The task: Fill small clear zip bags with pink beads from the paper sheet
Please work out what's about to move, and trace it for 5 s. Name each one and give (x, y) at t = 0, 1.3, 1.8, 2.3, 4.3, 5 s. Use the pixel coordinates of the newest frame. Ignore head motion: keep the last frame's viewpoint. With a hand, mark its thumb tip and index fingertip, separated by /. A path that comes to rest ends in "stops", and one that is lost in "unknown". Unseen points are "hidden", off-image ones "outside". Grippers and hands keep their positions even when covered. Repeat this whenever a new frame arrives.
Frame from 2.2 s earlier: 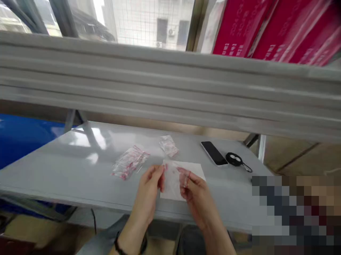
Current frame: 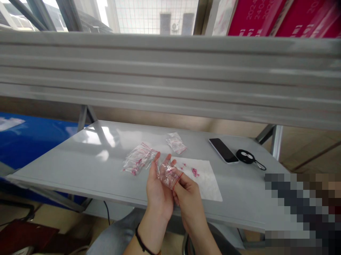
small clear zip bag: (169, 176) (176, 176) (176, 175) (177, 173) (176, 166) (151, 164)
left hand: (156, 161)/(159, 154) (167, 163)/(179, 166) (169, 163)/(181, 168) (171, 162)/(182, 167) (170, 160)/(181, 157) (146, 161)/(152, 155)
right hand: (169, 177)/(166, 170) (171, 179)/(173, 167) (174, 174)/(173, 167) (175, 173)/(172, 172) (198, 164)/(194, 169) (200, 150)/(198, 156)

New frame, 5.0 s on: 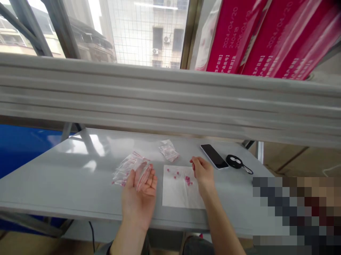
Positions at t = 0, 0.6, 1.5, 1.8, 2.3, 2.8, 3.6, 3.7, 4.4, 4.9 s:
small clear zip bag: (142, 175) (151, 182) (168, 155) (168, 155) (168, 157) (165, 151) (169, 151) stops
small clear zip bag: hidden hidden hidden hidden hidden hidden (132, 161) (133, 160) (135, 164) (165, 179)
left hand: (137, 172)/(144, 165) (149, 175)/(150, 170) (133, 163)/(135, 160) (135, 165)/(132, 158) (133, 170)/(130, 158) (128, 174)/(129, 157) (127, 163)/(126, 152) (127, 163)/(127, 155) (134, 164)/(133, 153) (162, 188)/(165, 169)
right hand: (191, 157)/(190, 164) (194, 157)/(188, 164) (225, 165)/(219, 164) (196, 166)/(193, 161) (176, 153)/(173, 150) (168, 141)/(169, 139) (187, 181)/(183, 176) (184, 184)/(178, 178) (179, 182)/(178, 165) (177, 184)/(178, 194)

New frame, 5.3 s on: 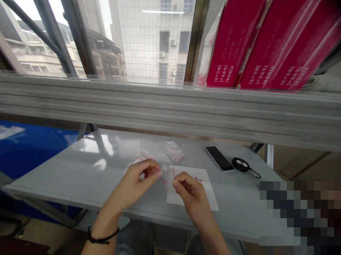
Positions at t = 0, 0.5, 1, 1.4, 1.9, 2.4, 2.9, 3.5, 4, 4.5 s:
small clear zip bag: (166, 176) (180, 172) (177, 178) (176, 179) (177, 170) (166, 180) (165, 179) (164, 175) stops
left hand: (161, 174)/(161, 174) (178, 177)/(182, 183) (169, 175)/(172, 184) (176, 178)/(171, 192) (186, 179)/(191, 175) (163, 164)/(163, 161) (158, 162)/(161, 160) (154, 163)/(161, 163) stops
right hand: (173, 181)/(175, 189) (175, 180)/(177, 188) (182, 177)/(183, 184) (177, 186)/(170, 190) (186, 172)/(182, 166) (165, 182)/(160, 179) (168, 178)/(164, 173) (168, 177)/(164, 172) (170, 176)/(166, 170) (171, 177)/(168, 170)

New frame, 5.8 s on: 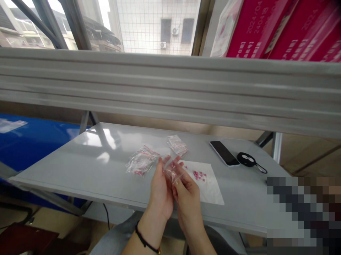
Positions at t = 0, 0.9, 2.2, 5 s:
small clear zip bag: (172, 171) (173, 172) (178, 170) (173, 142)
left hand: (163, 158)/(171, 157) (164, 159)/(176, 161) (174, 158)/(184, 162) unknown
right hand: (174, 173)/(174, 163) (170, 175)/(173, 163) (180, 172)/(180, 163) (209, 150)/(201, 159)

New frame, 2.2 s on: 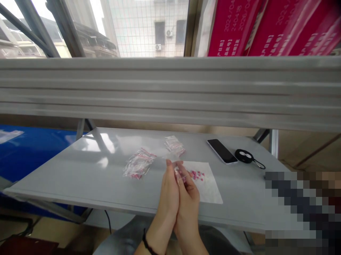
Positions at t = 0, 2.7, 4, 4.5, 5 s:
small clear zip bag: (176, 171) (171, 143) stops
small clear zip bag: hidden hidden (143, 159) (139, 159) (170, 191)
right hand: (178, 173)/(178, 164) (206, 149)/(199, 159) (192, 160)/(193, 168) (197, 158)/(196, 160) (184, 186)/(179, 193)

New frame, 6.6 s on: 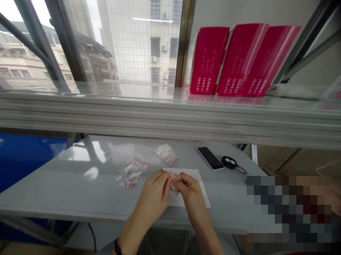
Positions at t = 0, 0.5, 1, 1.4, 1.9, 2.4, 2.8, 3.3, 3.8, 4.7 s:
small clear zip bag: (174, 183) (172, 181) (171, 183) (177, 191) (183, 172) (166, 181) (161, 184) (158, 180) (164, 180) (162, 182)
left hand: (169, 179)/(173, 186) (166, 180)/(171, 185) (164, 181)/(165, 187) (172, 188)/(170, 196) (172, 176)/(180, 181) (158, 172)/(168, 169) (151, 173)/(157, 169) (147, 172)/(156, 166) unknown
right hand: (174, 181)/(177, 189) (176, 179)/(178, 189) (177, 185)/(171, 188) (174, 195)/(167, 199) (190, 171)/(186, 166) (169, 181)/(168, 190) (165, 185)/(159, 180) (162, 180)/(158, 176) (167, 177)/(162, 176) (157, 182)/(158, 174)

